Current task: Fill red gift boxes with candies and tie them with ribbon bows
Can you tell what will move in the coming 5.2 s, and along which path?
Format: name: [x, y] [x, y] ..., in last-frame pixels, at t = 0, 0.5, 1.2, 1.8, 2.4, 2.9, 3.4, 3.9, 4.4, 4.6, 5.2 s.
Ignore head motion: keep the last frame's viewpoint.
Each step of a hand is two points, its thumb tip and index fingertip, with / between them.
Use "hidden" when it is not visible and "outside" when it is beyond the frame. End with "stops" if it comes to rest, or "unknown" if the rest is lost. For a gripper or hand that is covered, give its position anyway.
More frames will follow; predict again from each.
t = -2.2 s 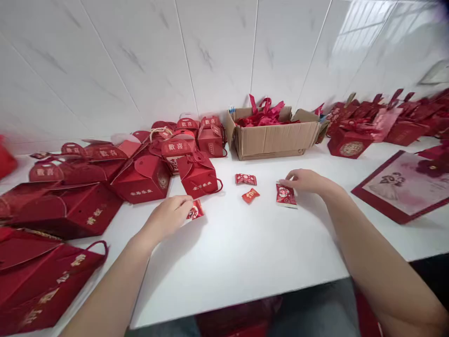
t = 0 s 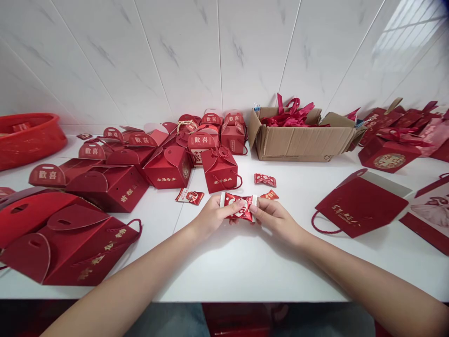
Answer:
square red snack packet with white lettering: [238, 207] [238, 207] [238, 204] [242, 190] stops
red polka-dot candy packet: [265, 180] [265, 180] [265, 177] [253, 190] [253, 204] [251, 195] [258, 217] [251, 201] stops
left hand: [248, 202]/[243, 213] [248, 204]/[241, 214] [243, 201]/[238, 208] [243, 199]/[244, 207] [246, 207]/[243, 217] [243, 202]/[240, 213] [249, 206]/[240, 222] [241, 199]/[241, 212] [241, 198]/[236, 214] stops
right hand: [249, 207]/[249, 219] [251, 205]/[252, 218] [266, 180]/[265, 177] [256, 193]/[253, 197] [253, 203]/[252, 210] [251, 201]/[247, 199] [257, 215]/[244, 208] [259, 193]/[259, 217] [264, 193]/[269, 218] [261, 196]/[266, 219] [263, 193]/[270, 222]

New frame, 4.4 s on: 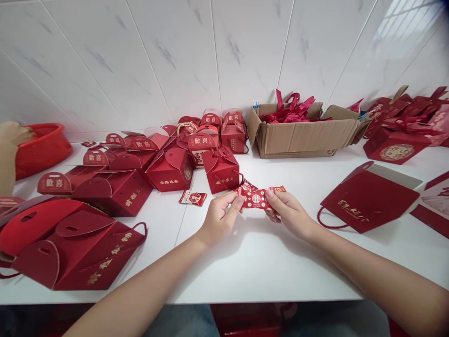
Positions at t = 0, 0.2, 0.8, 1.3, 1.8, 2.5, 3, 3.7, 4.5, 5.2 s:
red polka-dot candy packet: [255, 198] [254, 199] [254, 201] [259, 204] [268, 199] [261, 205] [256, 209] [259, 209] [256, 206] [257, 205]
left hand: [244, 197]/[240, 214] [241, 196]/[237, 214] [242, 195]/[240, 215] [244, 204]/[240, 218] [240, 201]/[246, 213] [252, 210]/[250, 219] [250, 205]/[248, 223] [252, 198]/[245, 223] [247, 209]/[246, 203] [250, 200]/[252, 213]
right hand: [267, 191]/[274, 216] [264, 194]/[271, 217] [267, 191]/[274, 220] [255, 210]/[257, 209] [262, 193]/[268, 206] [255, 211]/[260, 213] [267, 192]/[259, 217] [258, 200]/[265, 220] [257, 205]/[256, 208] [266, 201]/[262, 219]

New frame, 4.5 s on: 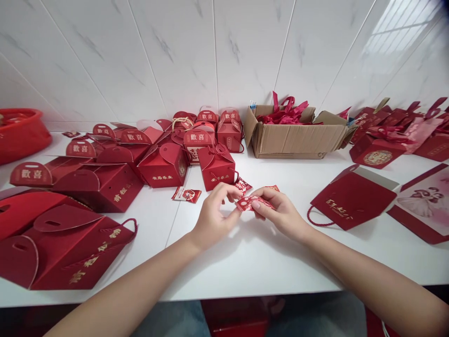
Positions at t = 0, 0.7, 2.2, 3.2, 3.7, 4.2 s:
left hand: [241, 206]/[240, 200] [245, 197]/[246, 210] [250, 218]/[251, 213] [236, 198]/[235, 191] [224, 193]/[225, 190] [223, 196]/[228, 192]
right hand: [252, 202]/[250, 206] [261, 198]/[255, 216] [260, 199]/[268, 225] unknown

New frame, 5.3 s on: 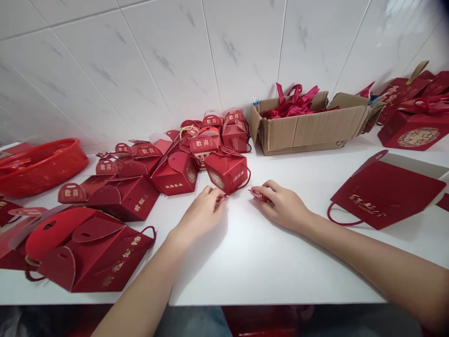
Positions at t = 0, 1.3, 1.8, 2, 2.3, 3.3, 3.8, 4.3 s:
red and white candy packet with portrait: [220, 198] outside hidden hidden hidden hidden [251, 225] [251, 225]
square red snack packet with white lettering: [258, 195] outside outside hidden hidden hidden [263, 216] [263, 216]
dark red gift box with white lining and cord handles: [384, 190] [384, 190] [384, 190] [384, 190] [384, 190] [384, 190] [264, 206] [272, 230]
left hand: [221, 201]/[223, 200] [252, 211]/[255, 191] [253, 212]/[255, 191] [253, 212]/[256, 191] [253, 213]/[257, 192] [246, 226]/[254, 183] [244, 212]/[254, 221] [257, 259]/[266, 245]
right hand: [259, 200]/[252, 195] outside outside outside/[445, 125] outside/[429, 142] [301, 187]/[288, 167] [293, 229]/[286, 181] [304, 224]/[302, 204]

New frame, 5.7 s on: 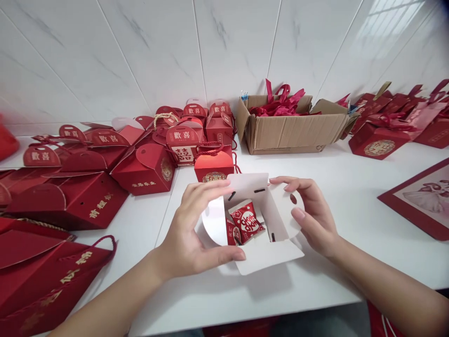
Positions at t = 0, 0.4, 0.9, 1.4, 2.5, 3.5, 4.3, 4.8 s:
left hand: [247, 261]/[236, 193] [247, 275]/[218, 170] [244, 273]/[202, 167] [243, 275]/[220, 176] [243, 258]/[233, 182] [243, 255]/[224, 193] [242, 252]/[225, 193] [243, 251]/[226, 192]
right hand: [291, 210]/[290, 197] [292, 214]/[296, 204] [294, 216]/[295, 205] [293, 215]/[296, 205] [283, 167]/[279, 160] [275, 168]/[277, 164] [280, 173]/[274, 171] [328, 186]/[317, 184]

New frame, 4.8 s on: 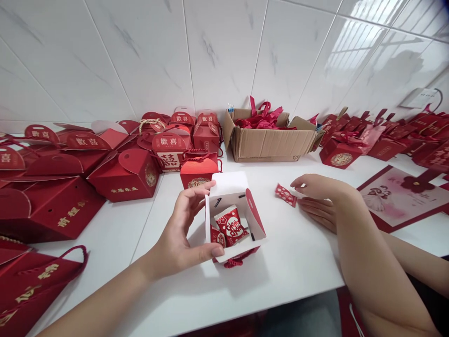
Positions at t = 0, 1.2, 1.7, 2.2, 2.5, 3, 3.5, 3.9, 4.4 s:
red polka-dot candy packet: [286, 195] [270, 169] [272, 189] [262, 202] [261, 206] [254, 195] [228, 227] stops
dark red gift box with white lining and cord handles: [234, 223] [235, 222] [236, 222] [237, 223] [238, 225] [237, 227] [233, 227] [212, 233] [204, 240]
left hand: [224, 248]/[210, 195] [224, 253]/[211, 195] [223, 253]/[211, 195] [224, 255]/[212, 195] [226, 258]/[213, 189] [226, 267]/[214, 196] [222, 257]/[215, 200] [191, 203]/[196, 189] [201, 262]/[206, 227]
right hand: [303, 191]/[294, 189] [271, 170]/[270, 165] [279, 177]/[269, 178] [269, 177]/[254, 187] [270, 179]/[257, 193] [263, 177]/[252, 187] [271, 170]/[257, 169] [241, 196]/[219, 198] [231, 221]/[223, 209]

